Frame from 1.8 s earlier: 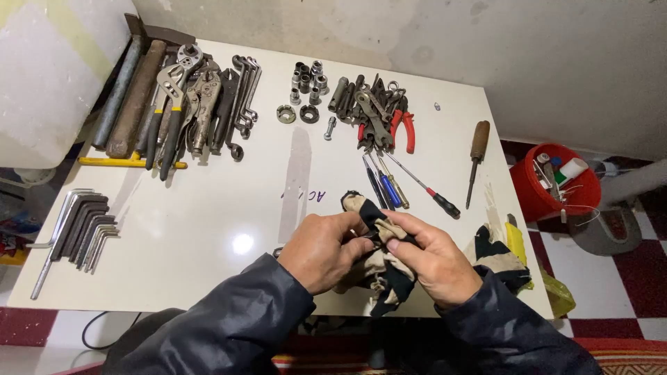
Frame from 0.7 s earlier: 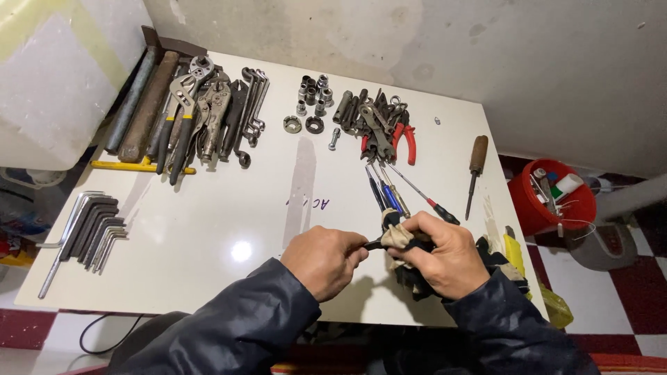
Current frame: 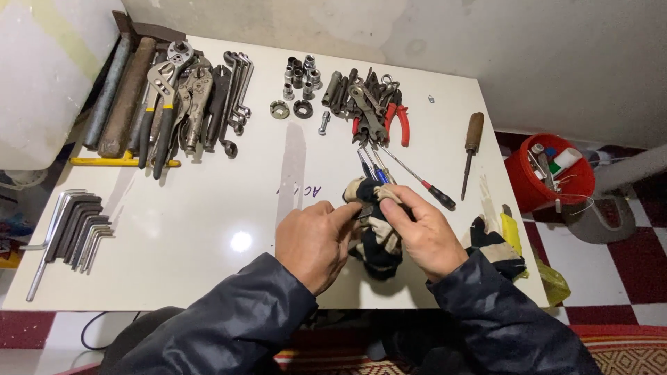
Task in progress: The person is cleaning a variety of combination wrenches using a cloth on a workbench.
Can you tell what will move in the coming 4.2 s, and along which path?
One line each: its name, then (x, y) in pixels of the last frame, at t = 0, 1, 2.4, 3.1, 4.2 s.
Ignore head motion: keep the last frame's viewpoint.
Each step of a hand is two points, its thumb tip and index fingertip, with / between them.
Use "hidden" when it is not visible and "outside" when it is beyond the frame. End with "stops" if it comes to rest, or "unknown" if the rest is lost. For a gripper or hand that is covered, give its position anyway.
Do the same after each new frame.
black and beige striped cloth: (377, 229) (358, 248) (387, 234) (419, 202) (420, 197)
double-ended ratcheting ring wrench: (360, 213) (354, 201) (343, 196) (368, 214) (381, 214)
left hand: (354, 223)/(359, 206) (360, 219)/(360, 215) (318, 167)/(311, 168) (346, 215)/(346, 214) (381, 229)/(392, 231)
right hand: (383, 198)/(373, 188) (362, 221)/(356, 195) (366, 228)/(371, 199) (406, 193)/(409, 183) (416, 185)/(420, 165)

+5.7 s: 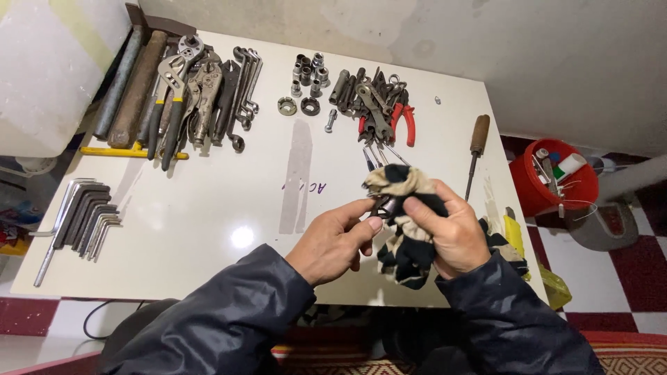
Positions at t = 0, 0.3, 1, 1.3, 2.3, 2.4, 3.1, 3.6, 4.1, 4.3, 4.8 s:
black and beige striped cloth: (406, 221) (403, 225) (401, 246) (397, 223) (397, 227) (398, 221) (391, 235) (391, 225) (396, 254) (386, 224) (385, 230)
double-ended ratcheting ring wrench: (367, 219) (367, 222) (340, 230) (343, 228) (353, 223) (353, 220) (353, 232) (359, 223) (330, 230) (362, 222) (347, 231)
left hand: (378, 220)/(385, 206) (385, 218)/(391, 226) (382, 221)/(378, 231) (378, 223)/(380, 238) (375, 219)/(376, 199) (372, 218)/(375, 200) (381, 230)/(380, 213) (376, 225)/(374, 213) (367, 235)/(365, 234) (371, 235)/(372, 237) (370, 224)/(376, 232)
right hand: (399, 197)/(401, 181) (392, 214)/(387, 205) (395, 197)/(387, 196) (386, 205)/(388, 197) (395, 189)/(390, 178) (404, 190)/(396, 177) (393, 199)/(388, 202) (394, 207)/(379, 189) (387, 210)/(380, 208) (390, 221)/(378, 207) (402, 203)/(398, 184)

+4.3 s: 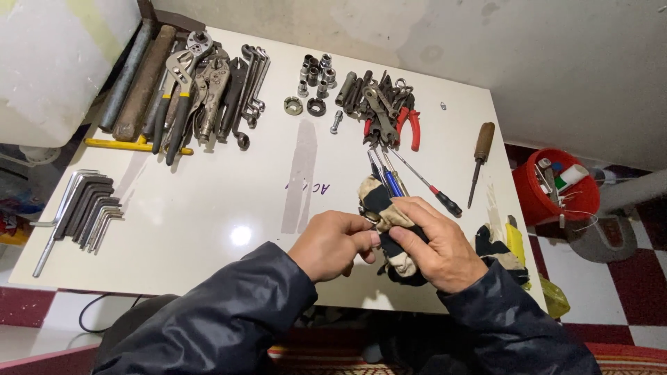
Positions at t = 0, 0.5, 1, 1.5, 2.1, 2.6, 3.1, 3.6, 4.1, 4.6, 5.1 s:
black and beige striped cloth: (392, 227) (391, 233) (411, 272) (403, 252) (395, 226) (404, 226) (429, 227) (417, 247) (408, 251) stops
double-ended ratcheting ring wrench: (367, 224) (352, 233) (336, 242) hidden hidden (369, 215) (294, 229) (150, 211) (136, 205) (149, 205) (166, 201)
left hand: (376, 237)/(377, 239) (376, 226)/(380, 234) (373, 241)/(370, 248) (376, 235)/(382, 243) (377, 223)/(386, 223) (375, 215)/(381, 211) (308, 216)/(315, 216) (165, 218)/(160, 205) (132, 210)/(128, 202) (144, 212)/(143, 208) (161, 210)/(165, 207)
right hand: (396, 224)/(384, 209) (409, 206)/(405, 187) (389, 237)/(381, 228) (392, 219)/(397, 221) (393, 205)/(384, 193) (422, 184)/(407, 174) (436, 189)/(437, 188) (415, 210)/(412, 207) (404, 215)/(400, 211) stops

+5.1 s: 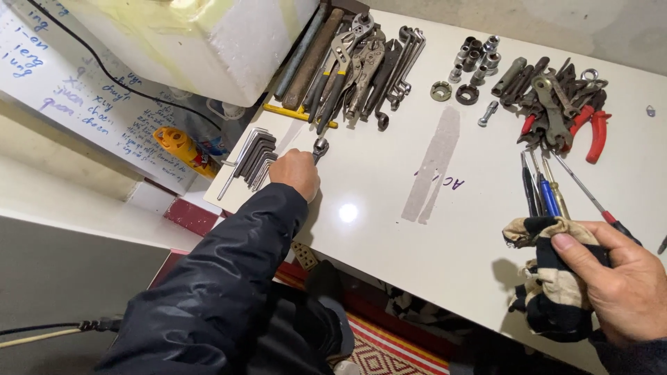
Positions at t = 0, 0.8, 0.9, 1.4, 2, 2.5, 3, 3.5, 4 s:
black and beige striped cloth: (554, 276) outside outside outside outside outside outside outside (608, 200)
double-ended ratcheting ring wrench: (311, 164) (302, 175) stops
flat gray combination wrench: (550, 112) (550, 112) (550, 112) (550, 112) (555, 103) (549, 105) (589, 108) (584, 199) (548, 222)
left hand: (304, 170)/(307, 169) (417, 186)/(400, 181) (457, 196)/(435, 195) (549, 149)/(525, 158) (579, 119)/(530, 117) (564, 132)/(530, 120) (592, 134)/(583, 134) (569, 237)/(555, 222) (541, 239)/(541, 234)
right hand: (557, 235)/(551, 228) outside outside outside outside outside outside outside (616, 177)/(627, 164)

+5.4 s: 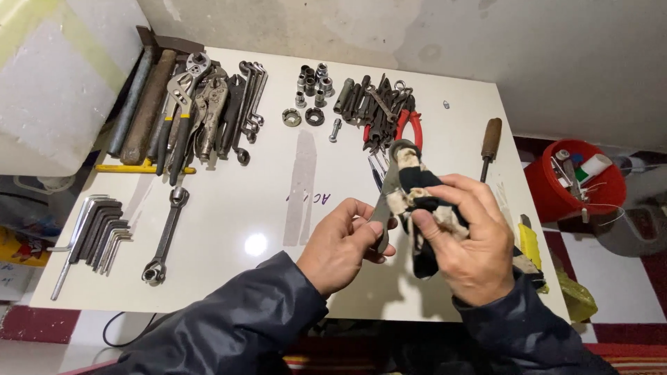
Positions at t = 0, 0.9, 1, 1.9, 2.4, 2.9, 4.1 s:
black and beige striped cloth: (425, 214) (428, 201) (438, 237) (422, 189) (444, 235) (412, 260) (428, 219)
flat gray combination wrench: (388, 200) (388, 222) (391, 235) (386, 226) (393, 242) (365, 246) (391, 231)
left hand: (378, 223)/(380, 222) (366, 240)/(373, 239) (367, 244)/(372, 249) (374, 239)/(380, 251) (382, 251)/(379, 261) (354, 248)/(354, 252) (385, 241)/(381, 255)
right hand: (414, 214)/(429, 189) (425, 207)/(434, 160) (423, 226)/(422, 196) (428, 213)/(453, 153) (434, 230)/(438, 212) (414, 259)/(399, 242) (436, 200)/(435, 200)

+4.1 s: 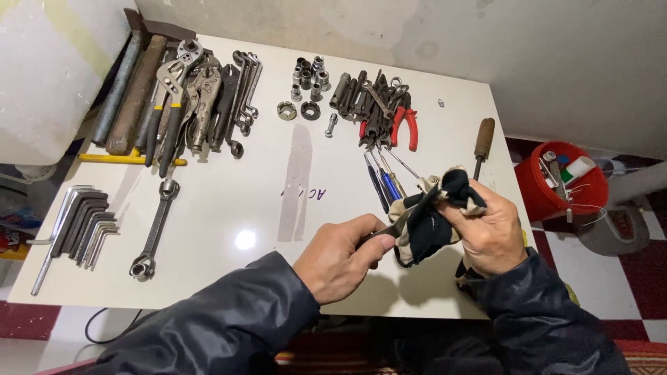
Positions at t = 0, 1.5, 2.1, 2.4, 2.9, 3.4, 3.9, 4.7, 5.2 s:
black and beige striped cloth: (429, 217) (413, 220) (414, 225) (388, 251) (426, 197) (385, 192) (424, 175) (398, 199) (397, 193)
flat gray combination wrench: (394, 229) (406, 206) (385, 216) (360, 215) (342, 188) (358, 226) (370, 214) (369, 231) (366, 224)
left hand: (386, 238)/(382, 253) (396, 224)/(399, 243) (372, 191)/(356, 214) (376, 211)/(386, 222) (327, 168)/(357, 185) (342, 164)/(389, 212) (355, 172)/(390, 219) (379, 206)/(385, 239) (354, 182)/(376, 255)
right hand: (437, 198)/(437, 198) (410, 197)/(413, 181) (416, 211)/(426, 196) (397, 264)/(371, 244) (455, 182)/(459, 172) (394, 193)/(387, 190) (430, 164)/(421, 165) (403, 189)/(406, 174) (399, 190)/(398, 178)

